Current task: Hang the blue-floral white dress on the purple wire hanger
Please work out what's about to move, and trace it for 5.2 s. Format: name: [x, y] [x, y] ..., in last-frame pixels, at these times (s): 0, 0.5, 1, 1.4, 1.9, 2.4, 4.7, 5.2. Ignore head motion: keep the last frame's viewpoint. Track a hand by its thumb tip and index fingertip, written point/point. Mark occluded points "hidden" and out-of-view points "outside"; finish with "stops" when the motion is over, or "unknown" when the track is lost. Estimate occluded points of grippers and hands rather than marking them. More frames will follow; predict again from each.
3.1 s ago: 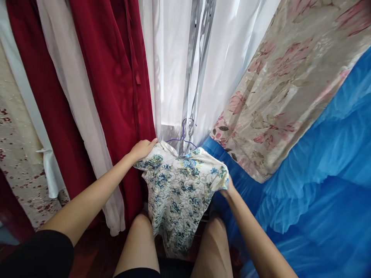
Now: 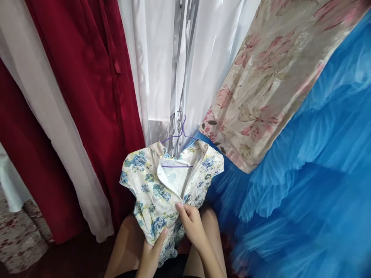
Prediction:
blue-floral white dress: [169, 195] [177, 191] [174, 187] [175, 189] [172, 178] [179, 191] [167, 191] [182, 190]
left hand: [168, 228]/[164, 218] [178, 226]/[176, 215] [175, 226]/[174, 230] [171, 175]/[174, 167] [134, 129]/[136, 135] [137, 164]/[137, 169] [145, 156]/[148, 156] [151, 146]/[150, 144]
right hand: [178, 204]/[184, 219] [179, 216]/[174, 230] [181, 147]/[180, 152] [182, 153]/[176, 162] [179, 173]/[180, 186] [187, 192]/[186, 201] [189, 164]/[188, 169] [220, 157]/[217, 155]

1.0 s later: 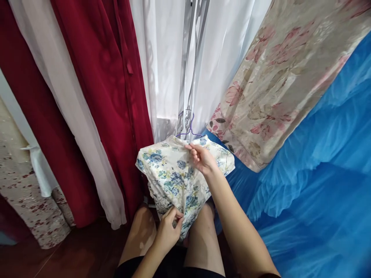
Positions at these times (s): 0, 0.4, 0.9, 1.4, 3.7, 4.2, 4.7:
blue-floral white dress: [183, 181] [183, 182] [181, 172] [187, 186] [176, 185] [190, 184] [185, 187]
left hand: [182, 218]/[182, 222] [180, 170]/[183, 162] [146, 126]/[147, 131] [147, 159]/[147, 164] [155, 152]/[158, 152] [161, 142]/[160, 140] [162, 141]/[164, 134]
right hand: [190, 144]/[188, 148] [191, 150]/[185, 158] [188, 169]/[188, 181] [195, 187]/[193, 195] [197, 161]/[195, 165] [228, 155]/[225, 152] unknown

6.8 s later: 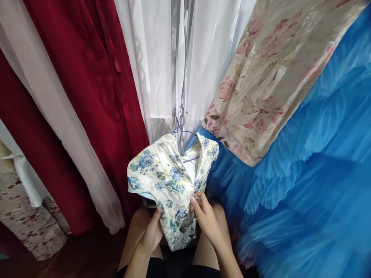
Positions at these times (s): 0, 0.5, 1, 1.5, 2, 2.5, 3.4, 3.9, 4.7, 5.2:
blue-floral white dress: [173, 188] [172, 184] [173, 179] [172, 175] [172, 181] [168, 170] [193, 225] [193, 250] [202, 186] [180, 187]
left hand: [160, 206]/[170, 199] [175, 211]/[175, 200] [178, 210]/[176, 202] [175, 206]/[175, 209] [166, 165]/[165, 153] [128, 130]/[131, 134] [195, 207]/[196, 213] [177, 243]/[173, 246] [174, 199]/[168, 204] [142, 183]/[139, 182]
right hand: [192, 199]/[191, 201] [185, 193]/[184, 197] [182, 208]/[185, 219] [177, 154]/[179, 162] [178, 150]/[180, 156] [174, 167]/[178, 171] [187, 228]/[188, 231] outside/[201, 247] [225, 148]/[223, 148] [200, 144]/[196, 144]

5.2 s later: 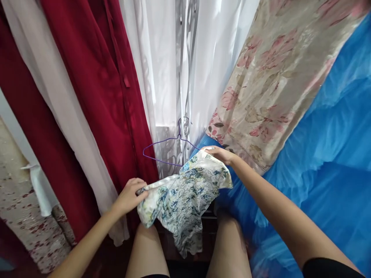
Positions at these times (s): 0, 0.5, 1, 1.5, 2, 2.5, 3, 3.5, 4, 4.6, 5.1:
blue-floral white dress: [187, 197] [180, 188] [185, 193] [186, 197] [160, 244] [157, 232] [186, 194] [191, 200] [183, 201] [188, 191] [183, 192]
purple wire hanger: [177, 148] [177, 148] [177, 148] [180, 139] [146, 177] [177, 186] [191, 138] [191, 147] stops
left hand: [149, 193]/[146, 191] [147, 152]/[148, 147] [158, 145]/[158, 148] [165, 140]/[162, 143] [162, 147]/[160, 162] [207, 165]/[204, 181] [171, 207]/[173, 204] [189, 240]/[186, 231] [188, 252]/[183, 233] [189, 227]/[186, 219] [189, 230]/[191, 234]
right hand: [206, 152]/[202, 153] [204, 151]/[201, 153] [218, 159]/[211, 160] [219, 145]/[216, 143] [165, 260]/[144, 203] [224, 190]/[225, 206] [228, 146]/[226, 153] [249, 168]/[245, 166] [191, 212]/[195, 219] [193, 219]/[200, 232] [196, 178]/[198, 184]

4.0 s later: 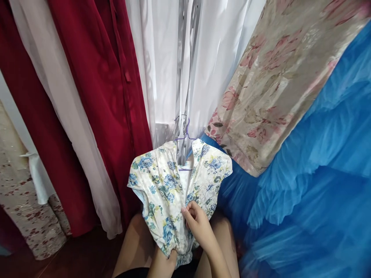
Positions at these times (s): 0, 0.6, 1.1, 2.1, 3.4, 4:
blue-floral white dress: [177, 197] [182, 187] [177, 188] [181, 179] [198, 247] [171, 192]
left hand: [178, 247]/[175, 228] [181, 222]/[178, 215] [181, 225]/[182, 229] [154, 137]/[156, 140] [184, 253]/[177, 252] [145, 158]/[150, 156]
right hand: [183, 208]/[187, 215] [184, 214]/[190, 227] [190, 175]/[192, 181] [188, 172]/[192, 180] [216, 261]/[204, 247] [205, 164]/[201, 151]

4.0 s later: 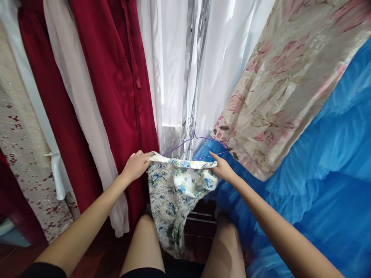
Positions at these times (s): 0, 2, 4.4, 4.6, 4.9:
blue-floral white dress: [177, 193] [188, 195] hidden [181, 198] [180, 196]
left hand: [152, 159]/[157, 158] [150, 166]/[151, 164] unknown
right hand: [211, 167]/[207, 153] [235, 160]/[222, 165] [213, 240]/[203, 245] [202, 229]/[196, 232] [189, 209]/[190, 211]

